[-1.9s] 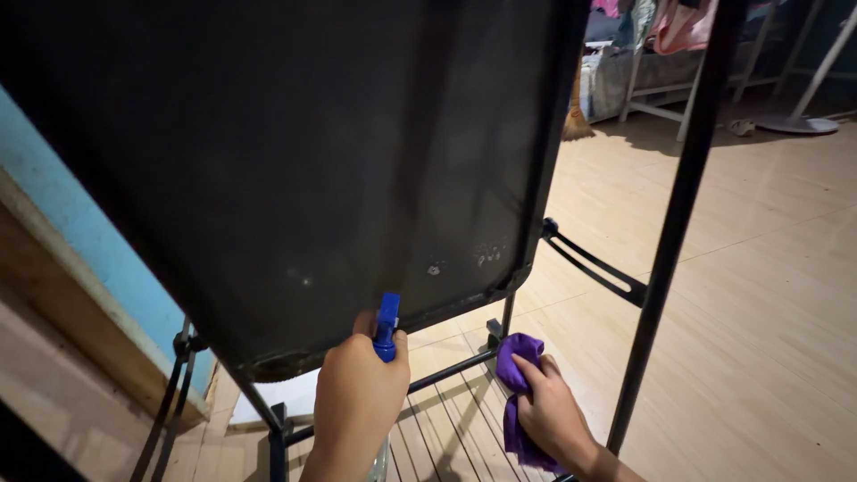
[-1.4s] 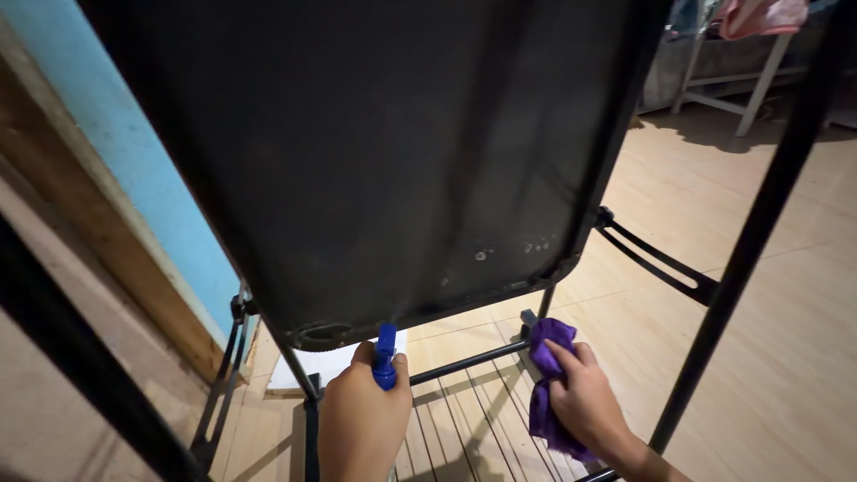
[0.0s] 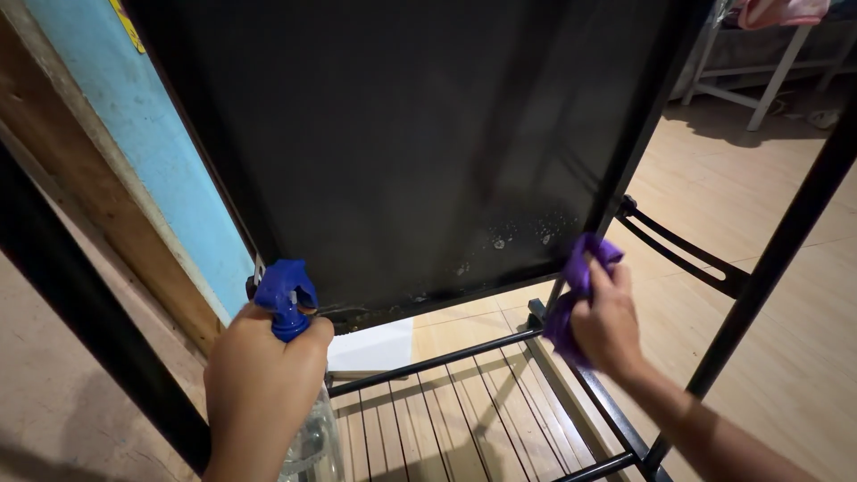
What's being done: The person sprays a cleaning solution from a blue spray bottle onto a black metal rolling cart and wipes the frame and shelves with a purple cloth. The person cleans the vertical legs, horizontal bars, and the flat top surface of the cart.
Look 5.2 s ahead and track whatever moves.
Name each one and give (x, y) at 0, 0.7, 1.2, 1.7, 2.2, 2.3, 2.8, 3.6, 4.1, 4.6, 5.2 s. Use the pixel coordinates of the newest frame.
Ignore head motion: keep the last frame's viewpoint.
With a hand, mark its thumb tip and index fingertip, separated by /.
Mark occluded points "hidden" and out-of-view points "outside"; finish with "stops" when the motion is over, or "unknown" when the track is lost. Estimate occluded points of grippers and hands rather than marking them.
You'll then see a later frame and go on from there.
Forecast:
clear spray bottle with blue trigger head: (303, 408) (307, 408) (309, 410) (309, 414) (307, 413) (304, 412) (305, 414) (307, 414) (312, 416) (366, 445) (404, 446)
purple cloth: (580, 295) (503, 315) (560, 295) (477, 326) (379, 356) (366, 361) (368, 317) (383, 307) (438, 324) (475, 364) (457, 365)
left hand: (319, 329)/(306, 338) (322, 341)/(311, 363) (322, 343)/(311, 356) (326, 335)/(313, 354) (323, 340)/(310, 365) (321, 340)/(309, 354) (323, 344)/(305, 350) (323, 345)/(310, 356) (325, 350)/(311, 356) (379, 391)/(365, 370) (413, 374)/(411, 359)
right hand: (585, 299)/(578, 262) (505, 305)/(498, 283) (563, 286)/(559, 265) (472, 312)/(462, 292) (363, 339)/(356, 320) (354, 342)/(343, 325) (336, 327)/(320, 301) (339, 342)/(324, 326) (410, 331)/(378, 311) (479, 346)/(450, 314) (463, 320)/(435, 336)

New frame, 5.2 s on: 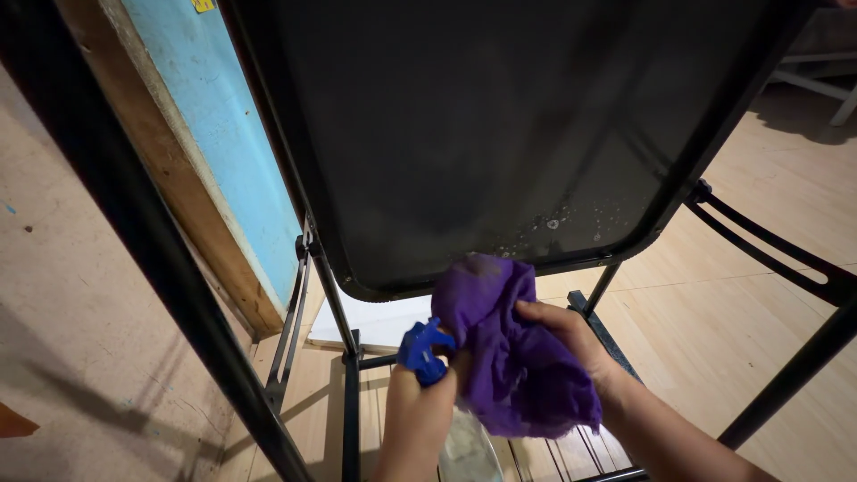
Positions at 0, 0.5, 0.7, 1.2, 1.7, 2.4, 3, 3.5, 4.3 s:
clear spray bottle with blue trigger head: (451, 426) (420, 408) (416, 410) (431, 419) (449, 434) (387, 402) (372, 414) (350, 407) (341, 414)
purple cloth: (512, 348) (485, 354) (501, 355) (521, 389) (514, 416) (494, 418) (461, 281) (358, 264) (356, 158)
left hand: (464, 353)/(461, 338) (435, 340)/(429, 326) (431, 347)/(425, 332) (464, 366)/(451, 316) (478, 375)/(466, 349) (382, 310)/(370, 324) (368, 323)/(356, 339) (363, 339)/(342, 311) (352, 338)/(300, 295)
right hand: (522, 301)/(488, 316) (519, 347)/(491, 323) (536, 343)/(514, 328) (536, 342)/(534, 353) (520, 385)/(482, 348) (504, 412)/(490, 390) (465, 298)/(466, 260) (375, 298)/(334, 271) (378, 215)/(331, 186)

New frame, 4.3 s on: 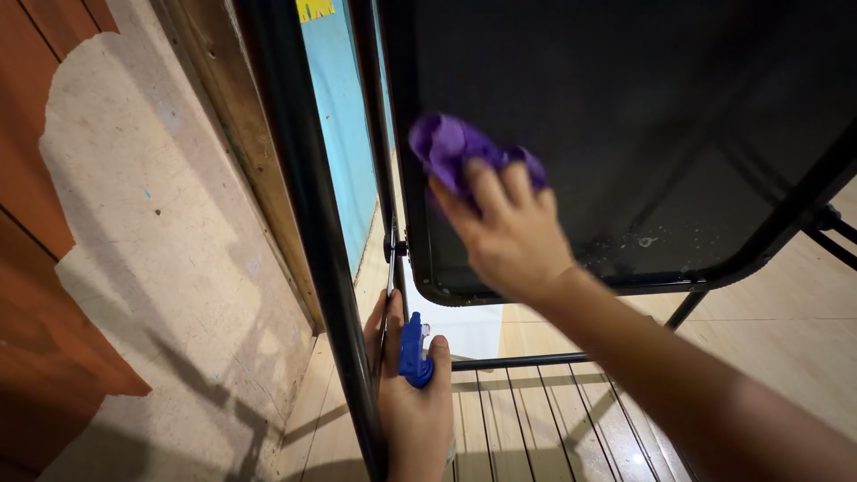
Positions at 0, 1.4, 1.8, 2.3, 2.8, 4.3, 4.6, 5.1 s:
clear spray bottle with blue trigger head: (424, 415) (426, 414) (424, 411) (422, 417) (428, 417) (466, 414) (459, 398) (436, 408)
purple cloth: (469, 161) (453, 295) (475, 248) (474, 275) (512, 270) (567, 353) (555, 353) (455, 275)
left hand: (439, 340)/(394, 289) (442, 335)/(396, 293) (435, 337)/(393, 293) (435, 338)/(395, 296) (439, 340)/(399, 294) (467, 333)/(454, 344) (459, 316)/(450, 330) (438, 337)/(423, 342)
right hand: (480, 220)/(441, 186) (444, 343)/(433, 320) (488, 294)/(450, 268) (470, 313)/(448, 289) (505, 312)/(485, 275) (565, 405)/(541, 379) (552, 405)/(535, 371) (457, 324)/(433, 299)

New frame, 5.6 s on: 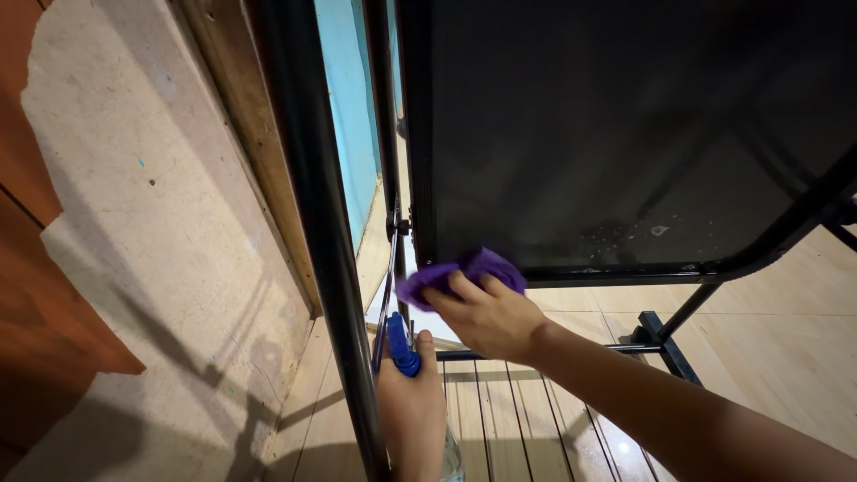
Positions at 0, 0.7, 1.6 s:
clear spray bottle with blue trigger head: (427, 412) (436, 416) (445, 414)
purple cloth: (459, 278) (476, 275) (493, 285)
left hand: (425, 331)/(418, 354) (430, 331)/(415, 341) (455, 327)/(435, 330)
right hand: (460, 319)/(442, 297) (470, 312)/(447, 276) (479, 321)/(462, 276)

